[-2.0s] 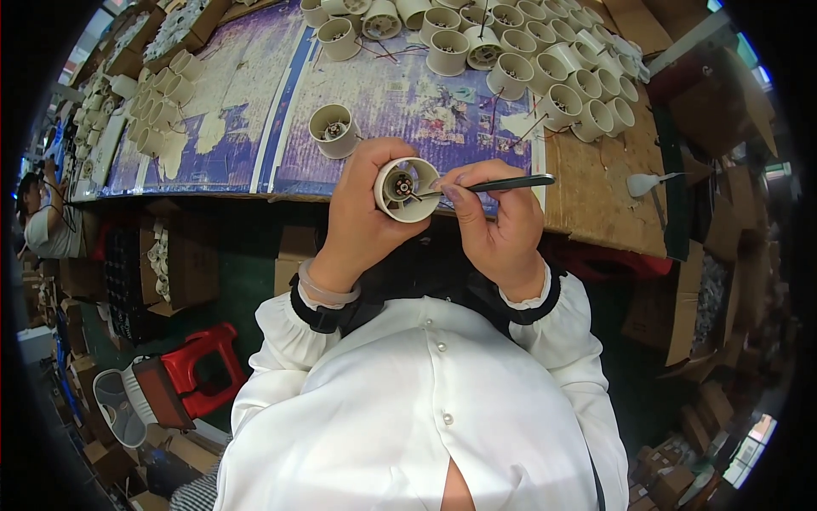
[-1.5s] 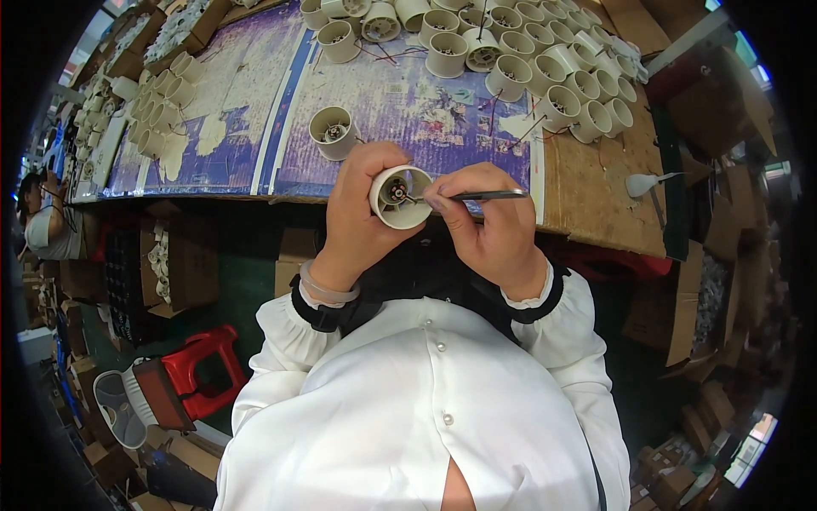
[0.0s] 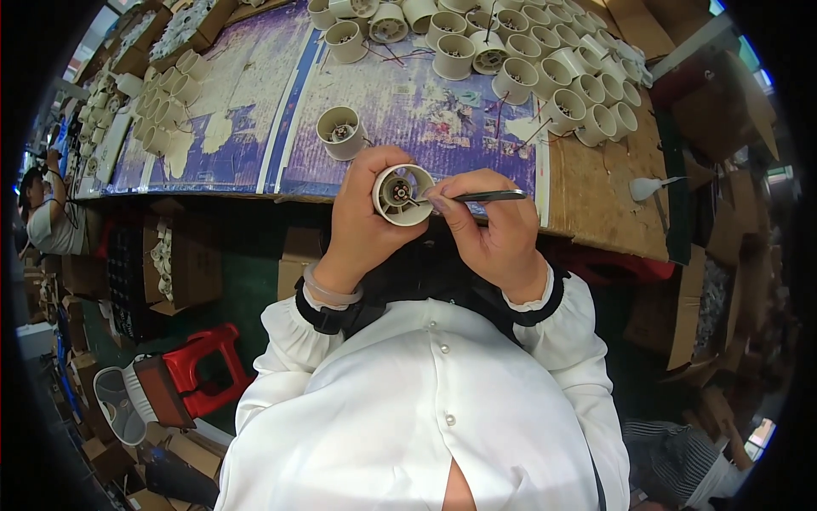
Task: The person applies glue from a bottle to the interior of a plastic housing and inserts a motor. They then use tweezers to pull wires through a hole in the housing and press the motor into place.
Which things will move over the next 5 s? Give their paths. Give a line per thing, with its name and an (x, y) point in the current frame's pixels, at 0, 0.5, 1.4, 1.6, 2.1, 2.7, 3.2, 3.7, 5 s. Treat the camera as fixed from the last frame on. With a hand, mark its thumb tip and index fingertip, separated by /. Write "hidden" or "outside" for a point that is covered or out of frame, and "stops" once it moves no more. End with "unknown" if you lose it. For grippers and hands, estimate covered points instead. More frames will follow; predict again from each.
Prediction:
dark tweezers: (475, 197) (477, 202) (476, 189) (516, 98) (349, 43) (335, 128) (491, 113) (435, 158) (444, 142)
cream plastic housing with motor and wires: (403, 195) (403, 197) (403, 201) (318, 188) (320, 161) (293, 160) stops
cream plastic housing with motor and wires: (345, 42) (345, 42) (345, 42) (345, 42) (342, 38) (303, 116) (334, 140) (351, 142) (351, 159)
left hand: (428, 208)/(404, 162) (428, 211)/(403, 164) (424, 218)/(402, 170) (358, 194)/(326, 158) (336, 180)/(304, 134) (345, 165)/(285, 91) (300, 127)/(354, 116) (312, 130)/(362, 122) (339, 167)/(355, 115)
right hand: (439, 200)/(448, 191) (441, 202)/(451, 194) (450, 191)/(459, 180) (492, 105)/(486, 94) (356, 52)/(362, 40) (340, 125)/(334, 104) (460, 117)/(448, 114) (409, 163)/(407, 147) (402, 167)/(402, 158)

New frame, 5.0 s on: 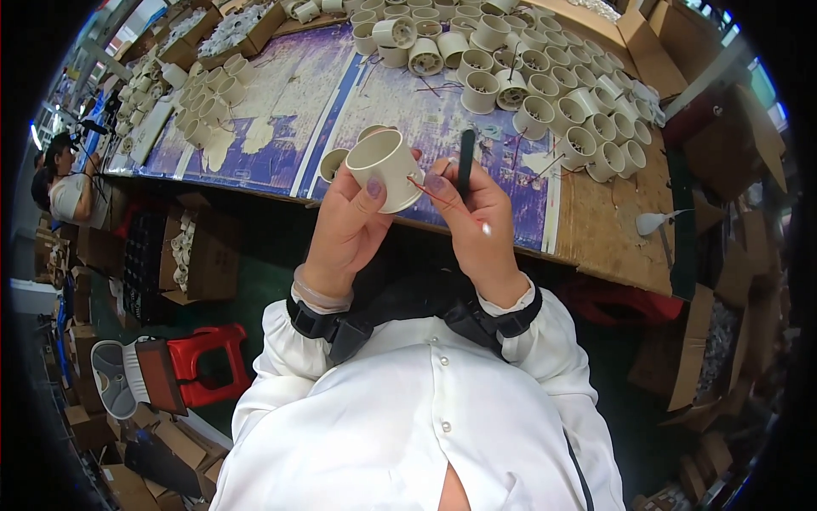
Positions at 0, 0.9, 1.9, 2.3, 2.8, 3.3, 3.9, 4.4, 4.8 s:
dark tweezers: (465, 166) (480, 183) (451, 196) (437, 242) (530, 172) (573, 207) (476, 199) (464, 204) (474, 197)
cream plastic housing with motor and wires: (384, 171) (377, 161) (376, 172) (363, 165) (368, 193) (386, 199) (399, 210) stops
left hand: (373, 176)/(391, 135) (374, 165)/(379, 133) (371, 181)/(373, 140) (391, 176)/(380, 142) (401, 200)/(366, 158) (416, 215)/(388, 167) (421, 226)/(399, 175) stops
right hand: (427, 184)/(428, 177) (432, 185)/(443, 173) (421, 189)/(427, 185) (418, 206)/(418, 202) (511, 182)/(496, 177) (537, 203)/(544, 194) (436, 209)/(442, 197) (427, 210)/(431, 202) (430, 208)/(439, 199)

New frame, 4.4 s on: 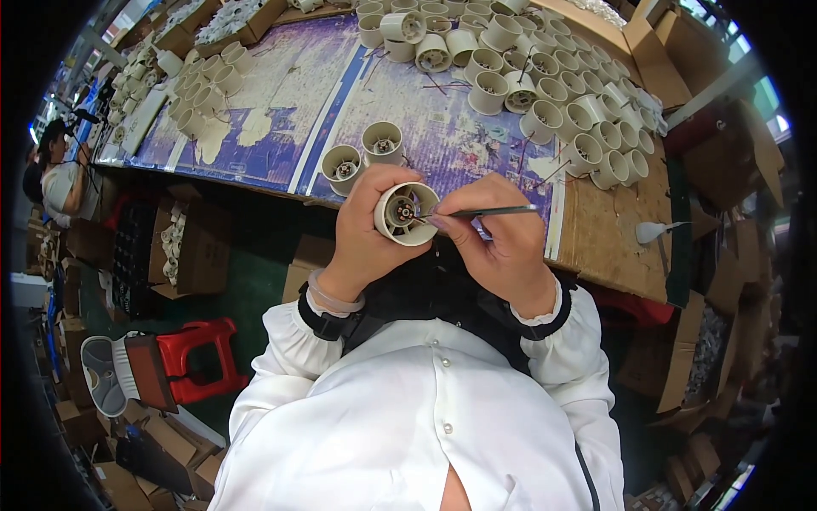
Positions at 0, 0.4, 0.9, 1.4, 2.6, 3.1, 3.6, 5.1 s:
dark tweezers: (477, 212) (488, 206) (478, 213) (480, 208) (556, 143) (443, 11) (433, 4) (464, 129)
cream plastic housing with motor and wires: (408, 213) (407, 211) (411, 214) hidden (263, 136) (331, 92) (360, 119) hidden
cream plastic housing with motor and wires: (402, 27) (402, 27) (402, 27) (402, 27) (402, 27) (405, 25) (408, 7) (382, 140)
right hand: (439, 216)/(444, 209) (443, 215)/(453, 206) (438, 217)/(448, 208) (435, 215)/(448, 206) (545, 144)/(531, 140) (419, 30)/(439, 21) (398, 29)/(426, 5) (421, 178)/(428, 132)

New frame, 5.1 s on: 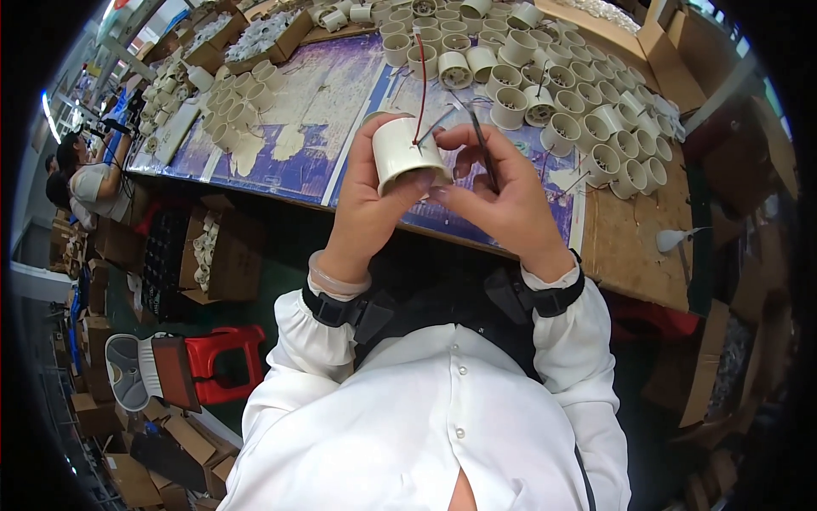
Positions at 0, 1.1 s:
dark tweezers: (483, 144) (513, 182)
cream plastic housing with motor and wires: (408, 156) (433, 195)
left hand: (425, 178)/(399, 118) (447, 205)/(431, 178)
right hand: (445, 191)/(450, 148) (473, 200)/(472, 181)

